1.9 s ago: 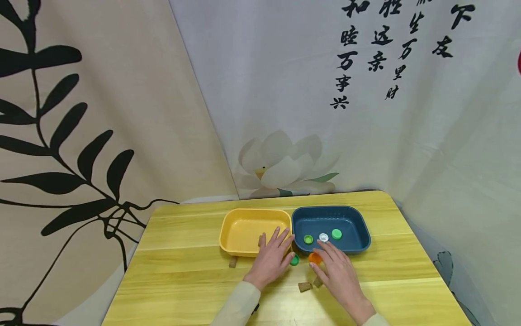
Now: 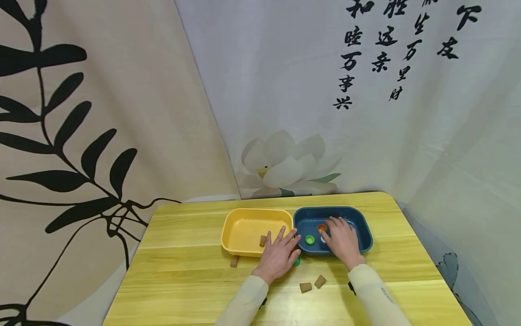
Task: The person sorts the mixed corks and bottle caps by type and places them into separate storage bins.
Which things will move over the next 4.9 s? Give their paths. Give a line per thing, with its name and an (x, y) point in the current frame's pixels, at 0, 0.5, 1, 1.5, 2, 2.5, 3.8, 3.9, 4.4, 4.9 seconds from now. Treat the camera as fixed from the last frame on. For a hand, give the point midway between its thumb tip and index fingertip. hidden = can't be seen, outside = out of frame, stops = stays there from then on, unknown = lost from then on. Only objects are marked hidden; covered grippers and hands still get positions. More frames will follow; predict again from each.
dark green bottle cap: (297, 262) (297, 262) (297, 262) (297, 262) (297, 262) hidden (290, 277) (290, 278) (291, 277) (300, 272)
right hand: (317, 228) (313, 237) (303, 250) (291, 266) (284, 267) (282, 266) (282, 277) (283, 278) (283, 275) (293, 270)

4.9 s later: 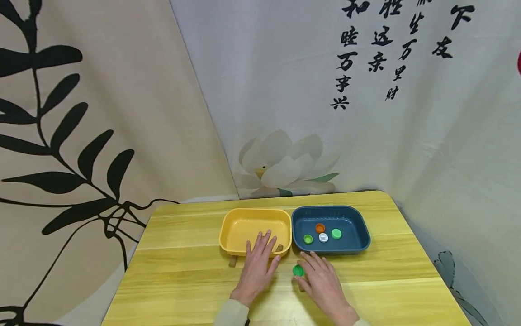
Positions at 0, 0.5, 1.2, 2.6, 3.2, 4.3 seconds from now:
dark green bottle cap: (298, 271) (313, 256) hidden (311, 227) stops
left hand: (273, 247) (291, 248) (297, 252) (297, 253) (293, 250) (221, 232)
right hand: (291, 269) (306, 255) unknown

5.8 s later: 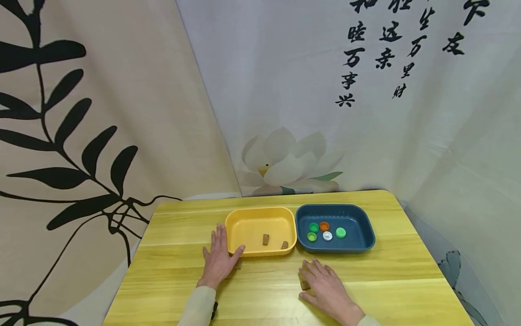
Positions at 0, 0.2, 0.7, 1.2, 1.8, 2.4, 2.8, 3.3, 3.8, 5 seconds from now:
brown cork: (305, 284) (304, 285) (297, 278) (282, 246) (273, 235) (276, 231) (286, 226) stops
right hand: (295, 284) (300, 290) (292, 279) (276, 247) (269, 235) (281, 239) (294, 257) (308, 273) (314, 280) (309, 276)

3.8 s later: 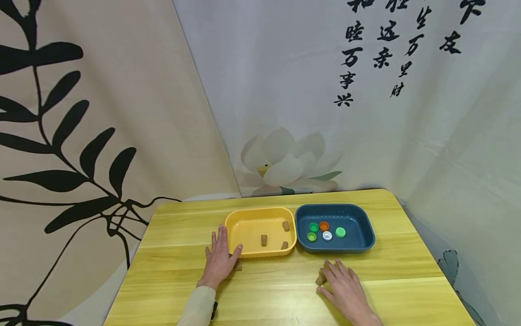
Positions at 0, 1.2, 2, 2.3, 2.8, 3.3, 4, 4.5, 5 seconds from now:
brown cork: (321, 280) (315, 277) (291, 252) (283, 245) (275, 237) (273, 236) (275, 247) stops
right hand: (314, 281) (308, 276) (285, 253) (276, 246) (268, 238) (267, 237) (279, 237) (284, 244) (285, 246)

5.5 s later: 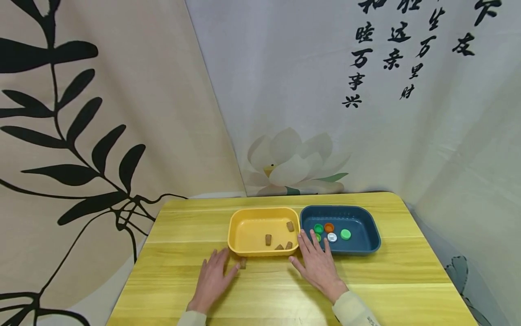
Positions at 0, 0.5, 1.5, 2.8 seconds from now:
brown cork: (243, 264) (243, 265) (242, 272) (234, 253)
left hand: (230, 256) (241, 266) (241, 269) (231, 254)

